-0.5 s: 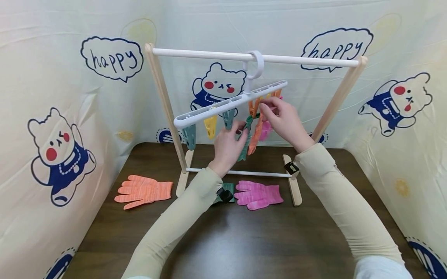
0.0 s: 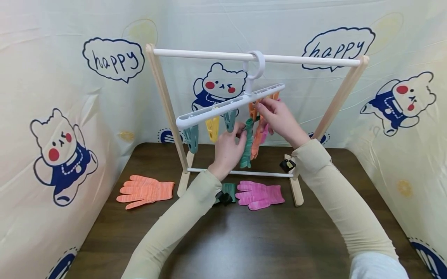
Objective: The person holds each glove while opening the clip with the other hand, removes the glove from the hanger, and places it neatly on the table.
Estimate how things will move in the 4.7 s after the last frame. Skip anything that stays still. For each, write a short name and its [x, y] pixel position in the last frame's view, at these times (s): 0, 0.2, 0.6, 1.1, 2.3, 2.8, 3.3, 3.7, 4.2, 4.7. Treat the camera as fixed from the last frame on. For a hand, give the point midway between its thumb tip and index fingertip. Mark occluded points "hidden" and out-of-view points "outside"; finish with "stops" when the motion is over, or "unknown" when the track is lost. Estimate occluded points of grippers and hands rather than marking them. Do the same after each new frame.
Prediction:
green glove: [247, 145] [247, 145] [247, 146] [247, 148] [234, 165] [231, 168] [225, 175] [221, 179] [218, 182] [216, 188]
left hand: [240, 130] [239, 130] [239, 132] [239, 133] [230, 149] [226, 153] [221, 159] [216, 164] [213, 168] [212, 175]
right hand: [248, 104] [246, 104] [245, 102] [248, 100] [254, 103] [252, 112] [260, 125] [264, 138] [266, 150] [270, 159]

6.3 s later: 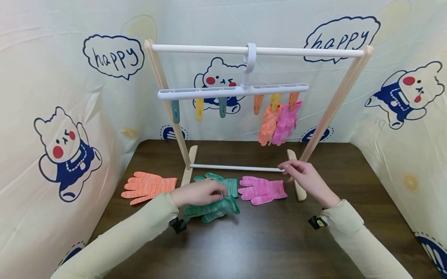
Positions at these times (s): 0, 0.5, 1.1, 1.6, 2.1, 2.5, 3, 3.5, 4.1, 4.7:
green glove: [213, 208] [211, 211] [212, 218] [212, 220] [213, 219] [209, 215] [210, 218] stops
left hand: [217, 200] [217, 201] [219, 205] [213, 214] [218, 210] [208, 200] [197, 208] [203, 209] [206, 211] [208, 210]

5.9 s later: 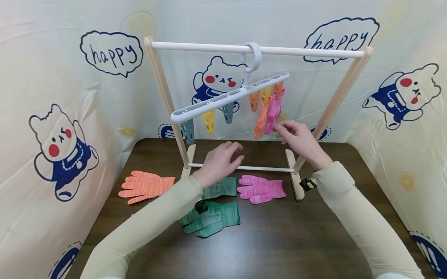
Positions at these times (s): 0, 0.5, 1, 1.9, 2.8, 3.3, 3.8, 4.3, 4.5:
orange glove: [262, 119] [262, 119] [262, 119] [262, 119] [259, 137] [259, 140] [261, 141] [246, 149] [238, 157]
white hanger with colored clips: [241, 93] [241, 93] [240, 93] [239, 94] [232, 90] stops
left hand: [236, 155] [238, 142] [240, 137] [243, 131] [247, 130] [248, 129] [249, 131] [237, 140] [231, 146]
right hand: [268, 127] [268, 101] [265, 93] [256, 99] [259, 103] [261, 102] stops

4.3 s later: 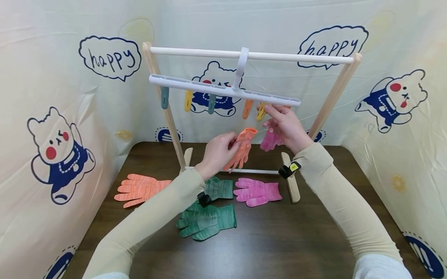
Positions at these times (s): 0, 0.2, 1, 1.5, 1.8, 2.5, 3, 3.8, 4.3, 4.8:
orange glove: [241, 149] [234, 156] [199, 170] [179, 181] [168, 183] [148, 201] [148, 218] stops
left hand: [234, 143] [228, 149] [192, 166] [173, 173] [162, 175] [145, 196] [146, 210] [148, 206] [151, 213] [154, 211]

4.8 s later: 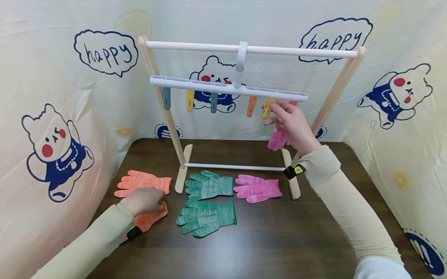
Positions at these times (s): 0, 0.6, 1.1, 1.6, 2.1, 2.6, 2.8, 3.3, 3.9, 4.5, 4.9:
orange glove: [146, 219] [120, 211] stops
pink glove: [278, 138] [278, 138] [278, 138] [278, 138] [278, 138] [278, 138] [278, 138] [278, 138] [278, 138] [266, 133] [268, 136]
left hand: [153, 209] [167, 206] [188, 181] [215, 154] [225, 140] [224, 141] [223, 141] [224, 140] [241, 136] [257, 133] [259, 136]
right hand: [263, 102] [271, 107] [286, 109] [291, 106] [289, 95] [275, 89] [268, 88] [261, 91] [267, 99] [272, 108] [277, 107]

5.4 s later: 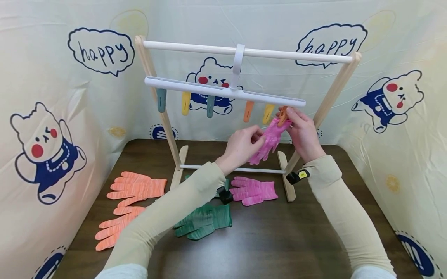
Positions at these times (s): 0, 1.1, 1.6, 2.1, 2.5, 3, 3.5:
pink glove: [270, 139] [257, 153] [256, 164] [257, 177] [258, 199] [266, 224] [265, 223]
left hand: [259, 138] [250, 150] [243, 162] [244, 175] [252, 191] [262, 213] [261, 207]
right hand: [278, 108] [281, 105] [277, 116] [274, 135] [277, 144] [280, 150] [279, 153]

